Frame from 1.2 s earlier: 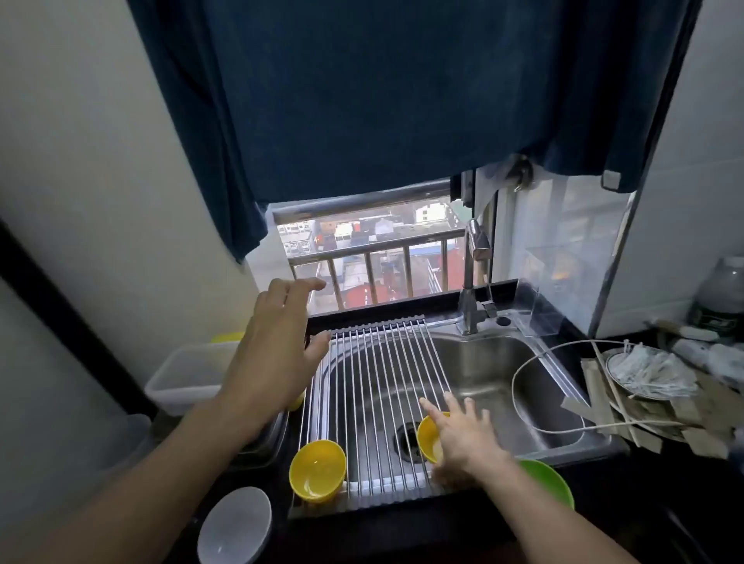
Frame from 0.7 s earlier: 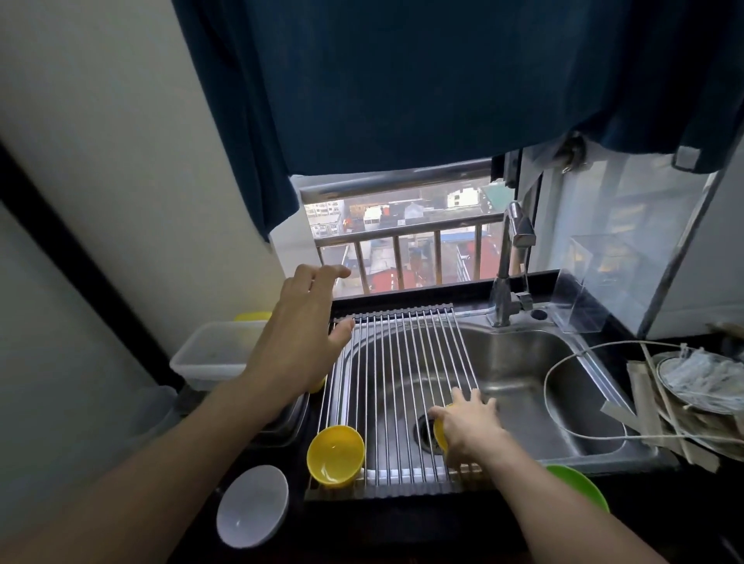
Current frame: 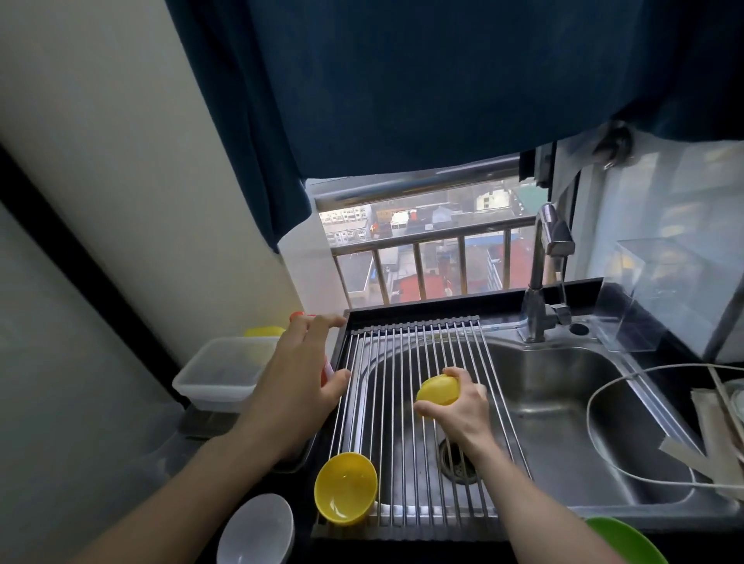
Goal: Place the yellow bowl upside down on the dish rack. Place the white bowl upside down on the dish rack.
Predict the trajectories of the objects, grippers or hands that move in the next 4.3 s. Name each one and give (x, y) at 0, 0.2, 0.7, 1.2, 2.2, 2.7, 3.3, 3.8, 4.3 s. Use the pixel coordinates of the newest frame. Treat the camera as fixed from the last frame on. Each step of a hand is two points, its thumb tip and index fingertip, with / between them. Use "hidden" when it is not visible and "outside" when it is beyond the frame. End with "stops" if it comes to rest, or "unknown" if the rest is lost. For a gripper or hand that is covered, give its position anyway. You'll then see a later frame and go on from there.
yellow bowl: (439, 392) (434, 401) (447, 410) stops
yellow bowl: (345, 487) (345, 487) (345, 487) (352, 480) (379, 438) (389, 436) (389, 421) stops
white bowl: (256, 534) (256, 534) (256, 534) (256, 534) (256, 534) (256, 534) (251, 532) (239, 525) (285, 490)
left hand: (351, 366)/(349, 312) (358, 378)/(353, 324) (367, 468)/(373, 408) (364, 513)/(383, 478) (342, 476)/(344, 457) (296, 553)/(306, 520) (288, 557)/(295, 527) (271, 522)/(287, 503) (291, 490)/(298, 457)
right hand: (416, 406)/(445, 371) (411, 424)/(434, 373) (435, 437)/(450, 383) (438, 424)/(434, 375) (363, 466)/(387, 400) (387, 455)/(391, 401) (393, 439)/(381, 404) (340, 478)/(349, 424) (293, 476)/(314, 447)

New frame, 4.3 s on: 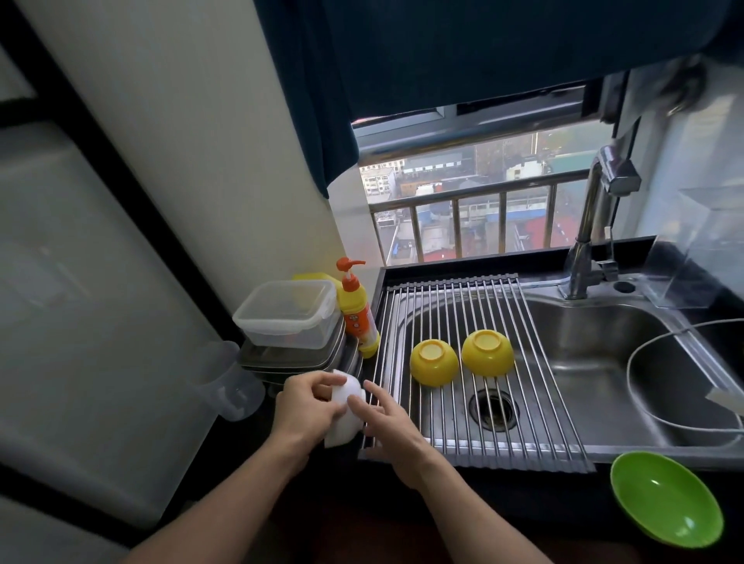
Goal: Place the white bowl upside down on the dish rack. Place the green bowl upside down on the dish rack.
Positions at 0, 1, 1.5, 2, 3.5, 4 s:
white bowl: (342, 408) (504, 400) stops
green bowl: (666, 499) (666, 499) (666, 499) (639, 487) (431, 412) (433, 395)
left hand: (347, 409)/(353, 381) (455, 365)/(443, 317) (437, 392)/(443, 330) (441, 464)/(444, 399) (418, 435)/(428, 405) (432, 434)/(433, 393)
right hand: (348, 397)/(362, 380) (487, 424)/(502, 364) (540, 461)/(557, 375) (648, 538)/(626, 458) (432, 429)/(434, 375) (444, 409)/(442, 390)

